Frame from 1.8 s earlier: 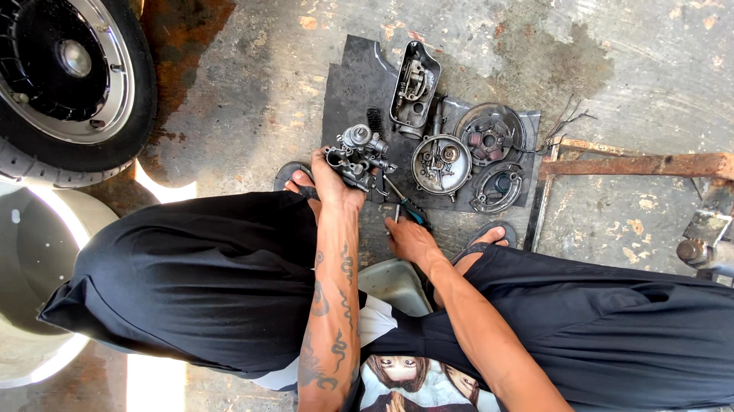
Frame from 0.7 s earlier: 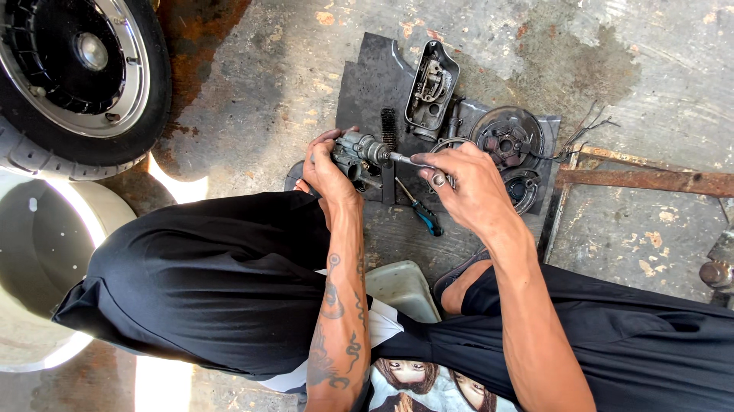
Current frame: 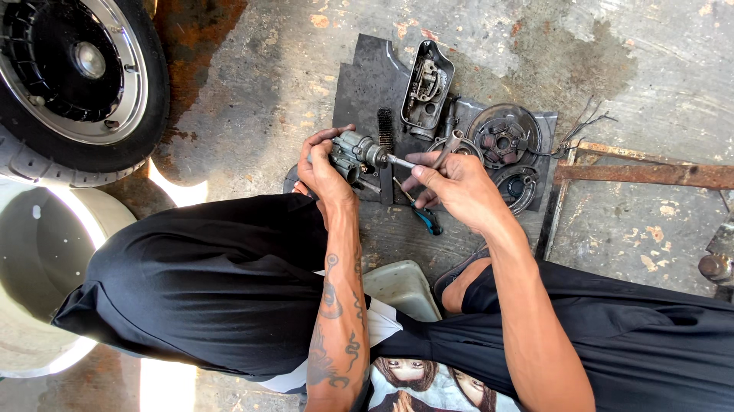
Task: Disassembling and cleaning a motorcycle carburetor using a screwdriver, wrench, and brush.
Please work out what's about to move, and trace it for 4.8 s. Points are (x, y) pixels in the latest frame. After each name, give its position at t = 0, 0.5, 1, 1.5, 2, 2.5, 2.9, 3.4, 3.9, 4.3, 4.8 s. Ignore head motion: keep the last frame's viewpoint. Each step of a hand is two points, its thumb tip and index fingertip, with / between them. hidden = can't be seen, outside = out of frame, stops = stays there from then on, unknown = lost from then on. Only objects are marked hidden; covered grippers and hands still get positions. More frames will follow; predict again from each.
grey metal carburetor body: (357, 156) (364, 161) (366, 158) (369, 162) (369, 161) (356, 165) (362, 163) (369, 160) (366, 161) (355, 161) (326, 172)
Y-shaped socket wrench: (435, 172) (421, 176) (417, 177) (419, 182) (421, 185) (457, 172) (433, 180) (430, 183) (440, 184) (433, 187) (409, 223)
left hand: (330, 142)/(336, 132) (343, 143)/(352, 133) (346, 141)/(360, 137) (351, 144)/(361, 150) (354, 144)/(360, 150) (333, 141)/(345, 144) (340, 141)/(353, 148) (345, 142)/(358, 145) (341, 146)/(350, 152) (322, 156)/(330, 156) (279, 177)/(287, 168)
right hand: (417, 170)/(407, 159) (410, 176)/(401, 163) (403, 174)/(394, 172) (402, 178)/(388, 165) (404, 176)/(393, 165) (435, 171)/(429, 161) (421, 182)/(416, 182) (415, 179)/(404, 175) (414, 171)/(411, 167) (410, 176)/(399, 160) (384, 199)/(373, 187)

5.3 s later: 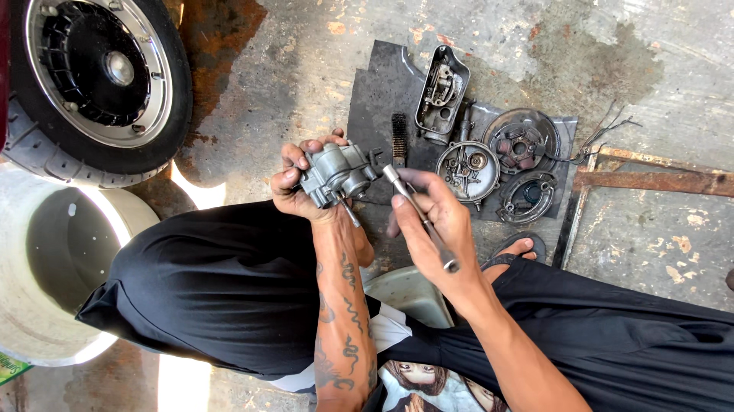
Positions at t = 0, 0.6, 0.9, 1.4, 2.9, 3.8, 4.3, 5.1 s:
grey metal carburetor body: (337, 174) (350, 190) (353, 197) (350, 182) (363, 153) (358, 155) (358, 154) (350, 155)
Y-shaped socket wrench: (424, 219) (425, 209) (435, 201) (438, 186) (438, 193) (456, 184) (460, 166) (438, 174)
left hand: (294, 175)/(302, 170) (309, 178)/(320, 176) (312, 178)/(323, 179) (311, 167)/(322, 166) (327, 135)/(346, 139) (324, 131)/(342, 133) (325, 143)/(338, 149) (312, 141)/(333, 145)
right hand: (397, 200)/(392, 177) (385, 213)/(406, 185) (423, 182)/(423, 174) (393, 199)/(402, 156) (414, 176)/(411, 172) (431, 171)/(427, 169) (453, 164)/(442, 160) (434, 167)/(437, 163)

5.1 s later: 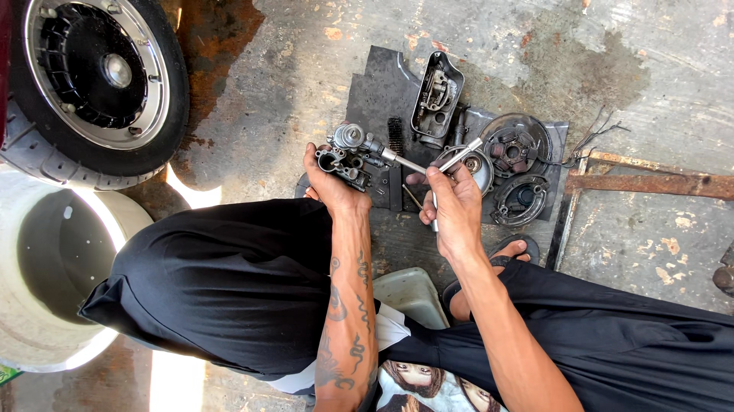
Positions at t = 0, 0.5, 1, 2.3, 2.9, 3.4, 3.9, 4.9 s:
grey metal carburetor body: (347, 156) (347, 157) (351, 157) (356, 159) (365, 159) (381, 165) (390, 165) (382, 163)
Y-shaped socket wrench: (435, 175) (434, 181) (438, 182) (436, 188) (435, 195) (442, 186) (445, 170) (445, 176)
left hand: (311, 142)/(331, 146) (313, 144)/(327, 148) (321, 143)/(331, 148) (331, 143)/(337, 149) (339, 143)/(349, 145) (354, 135)/(366, 145) (364, 140)/(372, 151) (356, 142)/(364, 147)
right hand: (430, 168)/(433, 164) (432, 172)/(427, 169) (435, 176)/(422, 170) (434, 171)/(411, 169) (418, 174)/(422, 203) (422, 161)/(420, 182) (419, 167)/(428, 160) (428, 164)/(420, 162)

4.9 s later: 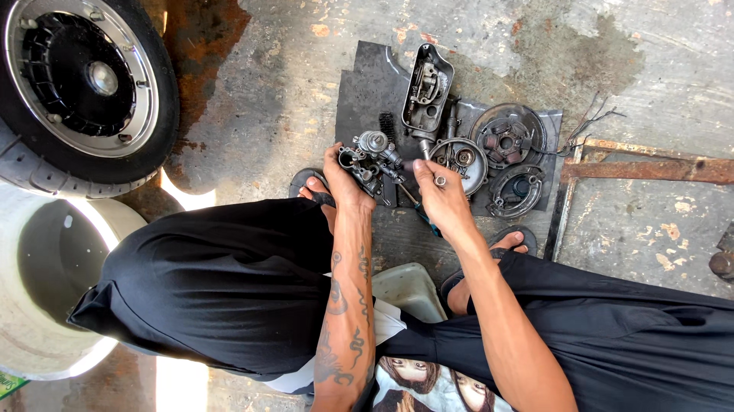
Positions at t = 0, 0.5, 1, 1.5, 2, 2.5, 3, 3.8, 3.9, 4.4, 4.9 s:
grey metal carburetor body: (370, 161) (381, 159) (385, 155) (400, 139) (389, 139) (368, 139) (362, 136) (360, 136) (362, 135) (354, 139) (362, 135)
Y-shaped socket wrench: (434, 173) (444, 170) (440, 163) (448, 164) (444, 167) (429, 181) (421, 182) (427, 190) (428, 191) (426, 185) (424, 186)
left hand: (344, 141)/(351, 146) (350, 126)/(365, 139) (356, 131)/(364, 141) (404, 144)/(375, 124) (399, 138)/(373, 127) (384, 126)/(356, 127) (380, 129)/(341, 127) (383, 136)/(338, 126) (383, 137)/(337, 126) (370, 134)/(332, 130) (380, 135)/(338, 126)
right hand: (415, 162)/(408, 160) (420, 160)/(417, 159) (416, 159)/(421, 150) (423, 151)/(431, 145) (420, 158)/(425, 134) (414, 172)/(411, 153) (407, 173)/(402, 156) (407, 169)/(410, 158) (412, 168)/(411, 159) (405, 176)/(404, 159) (408, 171)/(405, 157)

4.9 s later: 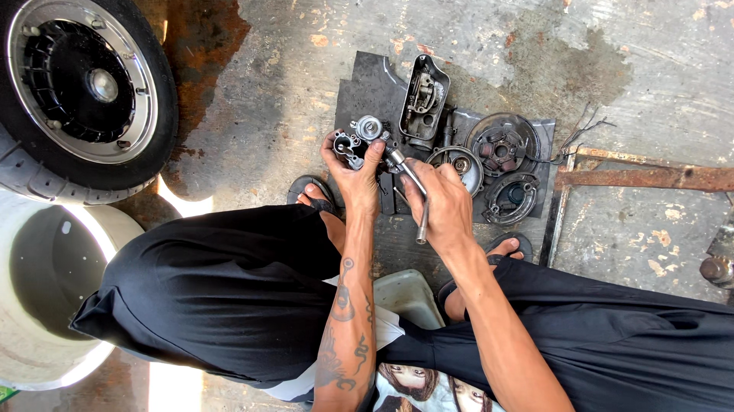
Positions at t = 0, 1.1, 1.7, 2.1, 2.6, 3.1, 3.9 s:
grey metal carburetor body: (361, 142) (366, 146) (398, 148) (362, 149) (373, 143) (373, 142) (359, 153)
Y-shaped socket wrench: (423, 192) (453, 178) (453, 174) (424, 184) (431, 183) (436, 188) (439, 195)
left hand: (379, 142)/(337, 133) (375, 144)/(346, 128) (424, 157)/(380, 128) (377, 140)/(344, 145) (390, 139)/(350, 134) (395, 143)/(354, 131) (358, 145)/(341, 140)
right hand: (408, 178)/(404, 164) (440, 153)/(433, 154) (446, 154)/(436, 153) (408, 177)/(404, 166) (417, 170)/(414, 158) (420, 169)/(419, 162) (413, 185)/(410, 179)

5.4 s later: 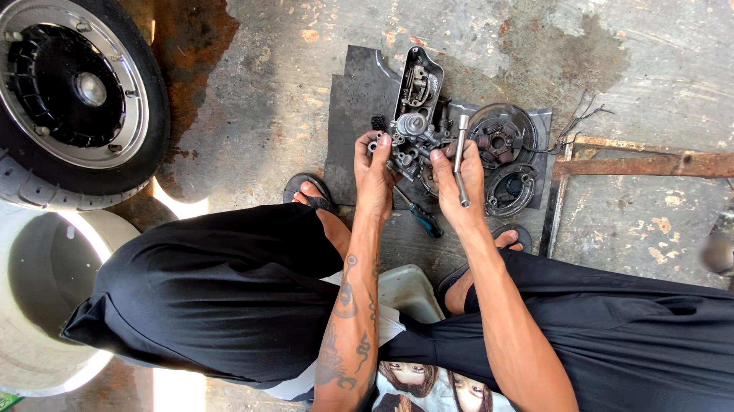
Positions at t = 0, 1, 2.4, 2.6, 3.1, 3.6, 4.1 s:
grey metal carburetor body: (405, 142) (362, 157) (388, 106) (399, 29) (581, 114) (546, 148) (635, 54)
Y-shaped socket wrench: (456, 168) (408, 237) (501, 259) (501, 259) hidden hidden hidden
left hand: (384, 138)/(379, 135) (338, 150)/(329, 153) (357, 73)/(357, 85) (381, 9)/(394, 17) (564, 71)/(542, 82) (533, 108)/(512, 119) outside/(596, 7)
right hand: (437, 154)/(445, 155) (410, 244)/(415, 229) (410, 63)/(399, 51) (417, 34)/outside (613, 98)/(628, 63) (606, 143)/(586, 124) outside/(717, 14)

